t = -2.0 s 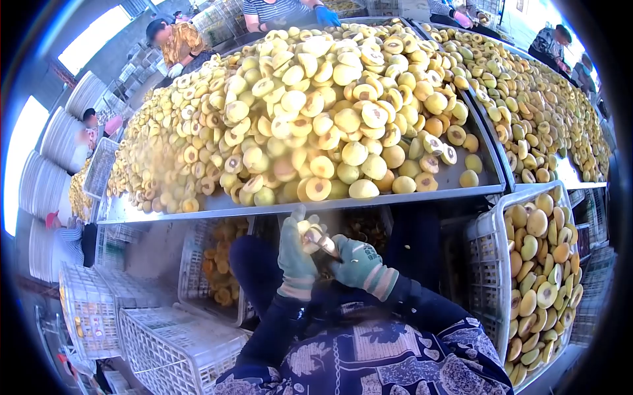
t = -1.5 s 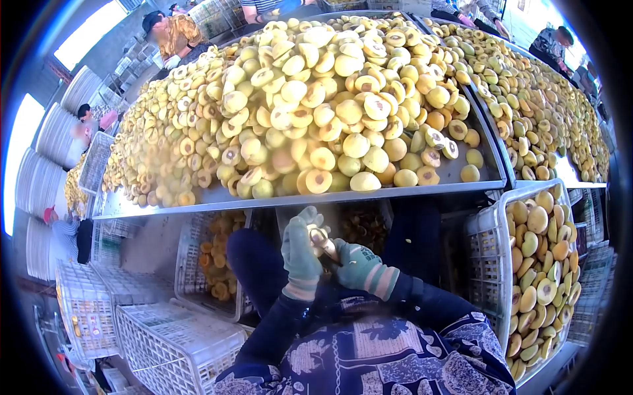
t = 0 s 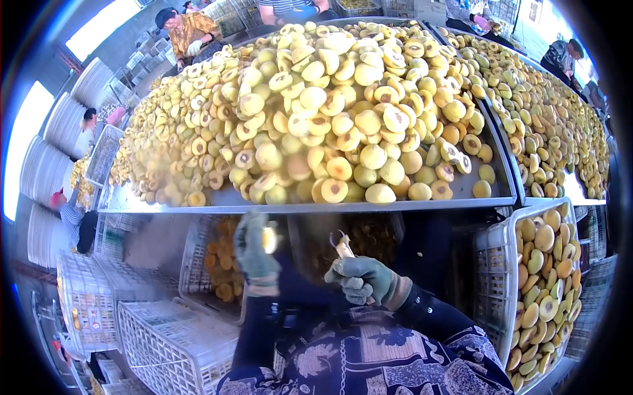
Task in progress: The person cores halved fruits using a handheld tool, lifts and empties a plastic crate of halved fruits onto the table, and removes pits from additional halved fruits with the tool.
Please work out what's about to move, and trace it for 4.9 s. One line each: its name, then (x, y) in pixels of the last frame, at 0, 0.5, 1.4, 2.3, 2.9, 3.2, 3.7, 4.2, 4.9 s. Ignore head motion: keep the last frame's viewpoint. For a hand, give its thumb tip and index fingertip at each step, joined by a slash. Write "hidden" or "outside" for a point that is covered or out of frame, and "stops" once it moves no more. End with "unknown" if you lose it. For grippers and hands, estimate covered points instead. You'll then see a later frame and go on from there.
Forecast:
pitting tool with metal loop: (344, 251) (343, 246) (347, 250) (340, 268) (344, 262) (357, 243) (353, 234) (335, 244) (336, 257)
yellow peach half: (265, 182) (283, 198) (328, 239) (330, 259) (310, 244) hidden hidden hidden hidden
greenish-yellow peach half: (276, 195) (276, 195) (276, 195) (276, 195) (276, 195) (276, 195) (281, 201) (286, 209) (328, 242)
left hand: (255, 221)/(254, 212) (279, 185)/(264, 169) (305, 224)/(322, 210) (310, 231)/(329, 227) (294, 224)/(294, 211) (225, 217)/(217, 215) (291, 197)/(273, 187) (262, 199)/(288, 191) (307, 235)/(318, 217)
right hand: (342, 264)/(331, 277) (335, 255)/(332, 266) (339, 264)/(343, 252) (332, 287)/(332, 273) (346, 277)/(337, 294) (346, 249)/(342, 260) (341, 243)/(341, 248) (323, 258)/(323, 257) (326, 271)/(329, 262)

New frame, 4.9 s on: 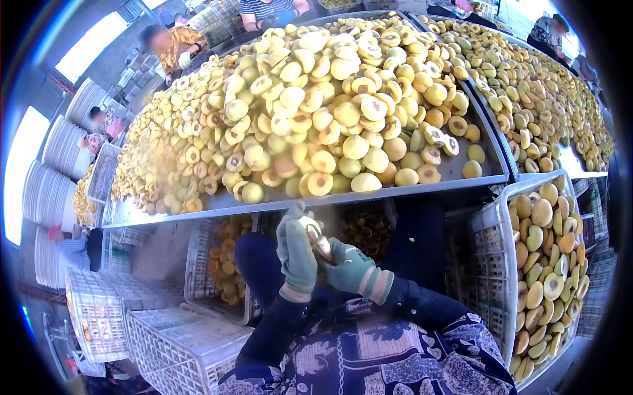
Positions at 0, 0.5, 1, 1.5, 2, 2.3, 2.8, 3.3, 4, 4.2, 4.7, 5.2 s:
pitting tool with metal loop: (322, 247) (317, 249) (338, 227) (342, 227) (333, 236) (336, 230) (338, 226) (335, 236) (321, 252) (322, 255) (325, 261) (320, 263)
greenish-yellow peach half: (310, 231) (304, 238) (313, 237) (323, 239) (320, 240) (318, 232) (319, 242) (307, 235) (308, 244) (310, 247) (316, 250) (310, 252)
left hand: (289, 226)/(300, 208) (286, 229)/(292, 211) (302, 234)/(305, 213) (311, 235)/(313, 217) (311, 237)/(306, 217) (309, 232)/(300, 213) (304, 230)/(319, 218) (290, 230)/(297, 213) (295, 235)/(298, 216) (293, 234)/(305, 219) (304, 229)/(314, 223) (292, 232)/(308, 222)
right hand: (313, 260)/(317, 252) (308, 261)/(312, 259) (322, 235)/(323, 244) (327, 238)/(325, 234) (323, 242)/(326, 237) (324, 235)/(321, 231) (327, 236)/(324, 230) (320, 251)/(319, 248) (311, 264)/(312, 256) (316, 269)/(317, 255) (318, 277)/(316, 269) (314, 282)/(312, 279)

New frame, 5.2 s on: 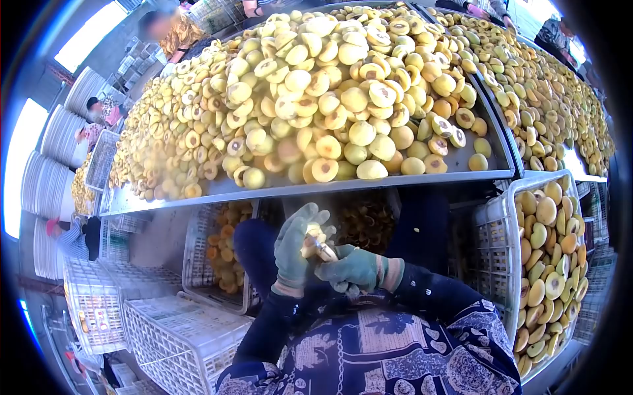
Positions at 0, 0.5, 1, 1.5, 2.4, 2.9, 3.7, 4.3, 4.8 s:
pitting tool with metal loop: (325, 252) (316, 254) (333, 233) (339, 222) (329, 231) (329, 245) (317, 256) (318, 249) (348, 226)
greenish-yellow peach half: (315, 240) (312, 235) (228, 226) hidden hidden hidden hidden hidden hidden
greenish-yellow peach half: (253, 178) (253, 178) (253, 178) (268, 188) (311, 218) (313, 232) (306, 237) (315, 229) hidden
left hand: (297, 218)/(312, 209) (295, 217)/(307, 205) (216, 214)/(219, 205) (271, 178)/(249, 161) (288, 203)/(309, 187) (291, 222)/(306, 201) (283, 220)/(301, 208) (296, 212)/(306, 198) (223, 202)/(213, 195)
right hand: (318, 271)/(316, 269) (316, 266)/(309, 287) (327, 244)/(317, 258) (328, 236)/(325, 243) (322, 249)/(322, 239) (323, 265)/(312, 262) (312, 275)/(304, 270) (322, 261)/(315, 281) (338, 238)/(338, 248)

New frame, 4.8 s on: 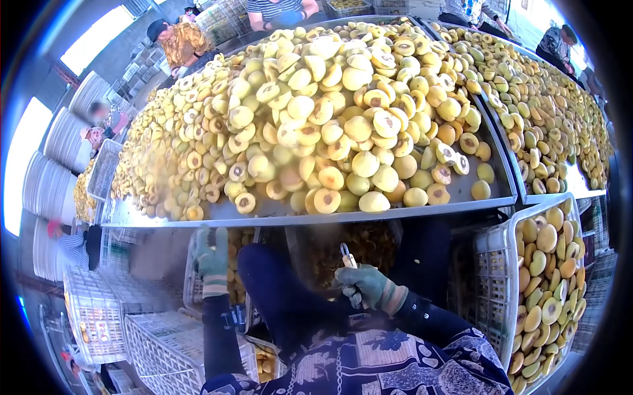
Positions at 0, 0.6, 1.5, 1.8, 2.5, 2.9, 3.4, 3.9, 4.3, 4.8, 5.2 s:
pitting tool with metal loop: (349, 261) (359, 220) (337, 269) (336, 282) (336, 275) (350, 242) (343, 248) (339, 217) (356, 236) (336, 265) (335, 270)
yellow peach half with red pit: (326, 199) (333, 197) (324, 257) (326, 265) (289, 253) hidden hidden hidden hidden hidden hidden
greenish-yellow peach half: (300, 200) (300, 200) (300, 200) (300, 200) (300, 200) (300, 200) (301, 198) (319, 236) (334, 244) (317, 256) (322, 262)
left hand: (225, 231)/(215, 224) (339, 199)/(327, 182) (306, 236)/(321, 229) (311, 241)/(326, 235) (271, 237)/(279, 226) (269, 218)/(261, 211) (306, 203)/(292, 196) (314, 225)/(327, 229) (345, 252)/(350, 243) (292, 239)/(321, 227) (298, 245)/(318, 232)
right hand: (339, 273)/(338, 282) (344, 229)/(346, 232) (327, 288)/(328, 272) (326, 302)/(327, 300) (341, 288)/(330, 306) (337, 252)/(336, 258) (331, 260)/(334, 265) (324, 231)/(324, 229) (341, 244)/(339, 237) (327, 276)/(328, 265) (330, 286)/(323, 276)

